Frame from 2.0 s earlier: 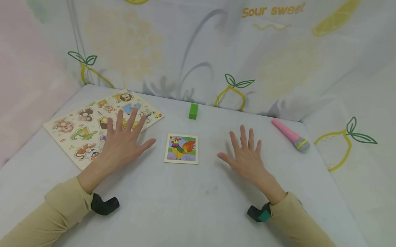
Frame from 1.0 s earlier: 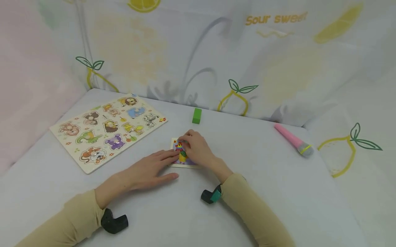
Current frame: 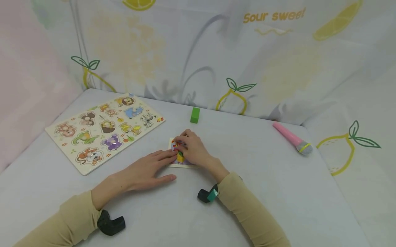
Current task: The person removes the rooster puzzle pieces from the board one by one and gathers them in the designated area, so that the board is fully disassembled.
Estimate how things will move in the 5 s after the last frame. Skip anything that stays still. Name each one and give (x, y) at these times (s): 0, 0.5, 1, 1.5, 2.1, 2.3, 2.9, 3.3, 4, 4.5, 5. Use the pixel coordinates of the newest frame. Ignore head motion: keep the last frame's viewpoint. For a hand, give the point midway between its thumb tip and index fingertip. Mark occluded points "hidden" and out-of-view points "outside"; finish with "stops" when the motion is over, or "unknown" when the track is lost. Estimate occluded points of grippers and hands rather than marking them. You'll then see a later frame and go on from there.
rooster head puzzle piece: (175, 145) (175, 144) (176, 142) (187, 138) (212, 142) (214, 144) (211, 144) (212, 145) (211, 145) hidden hidden
right hand: (171, 144) (172, 143) (172, 143) (183, 137) (209, 140) (211, 142) (209, 142) (212, 140) (210, 144) (193, 138) (181, 144)

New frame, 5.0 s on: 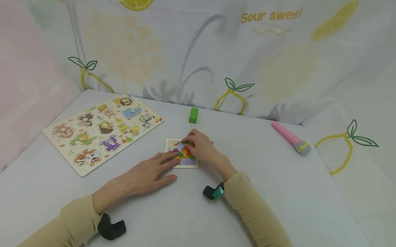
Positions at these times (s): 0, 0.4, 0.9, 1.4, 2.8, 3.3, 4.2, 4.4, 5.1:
blue and green puzzle piece: (181, 145) (181, 145) (181, 144) (182, 143) (184, 140) (214, 138) (223, 144) stops
right hand: (179, 144) (178, 146) (178, 145) (178, 145) (182, 140) (212, 138) (222, 143) stops

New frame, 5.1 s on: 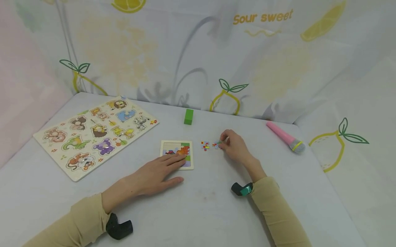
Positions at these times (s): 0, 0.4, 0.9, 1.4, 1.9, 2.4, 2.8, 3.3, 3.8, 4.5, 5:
right hand: (217, 143) (217, 143) (217, 146) (216, 146) (215, 144) (185, 141) (183, 146) stops

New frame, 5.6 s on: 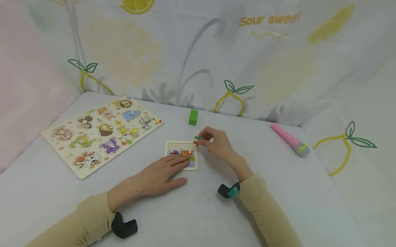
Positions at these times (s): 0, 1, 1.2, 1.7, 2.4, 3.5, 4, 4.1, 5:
green and orange puzzle piece: (198, 141) (236, 147) stops
right hand: (195, 141) (234, 146) (235, 146) (235, 146) (235, 147) (234, 150) (215, 144) (203, 145) (169, 153)

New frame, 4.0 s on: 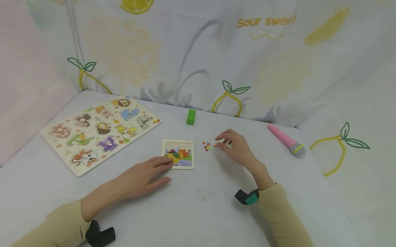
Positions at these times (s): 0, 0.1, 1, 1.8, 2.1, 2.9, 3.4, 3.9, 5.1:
purple and yellow puzzle piece: (170, 154) (170, 154) (170, 153) (170, 152) (170, 152) (171, 151) (192, 149) (213, 151) (207, 157)
right hand: (212, 143) (200, 144) (166, 152) (165, 152) (165, 152) (168, 152) (190, 149) (211, 151) (206, 155)

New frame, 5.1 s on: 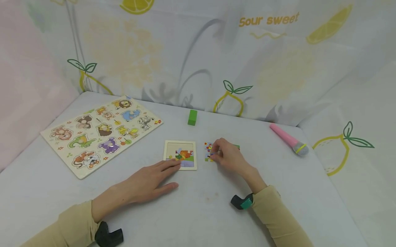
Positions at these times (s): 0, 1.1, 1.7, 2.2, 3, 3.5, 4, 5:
right hand: (208, 156) (208, 158) (204, 149) (176, 151) (177, 152) (178, 152) (177, 151) (180, 148)

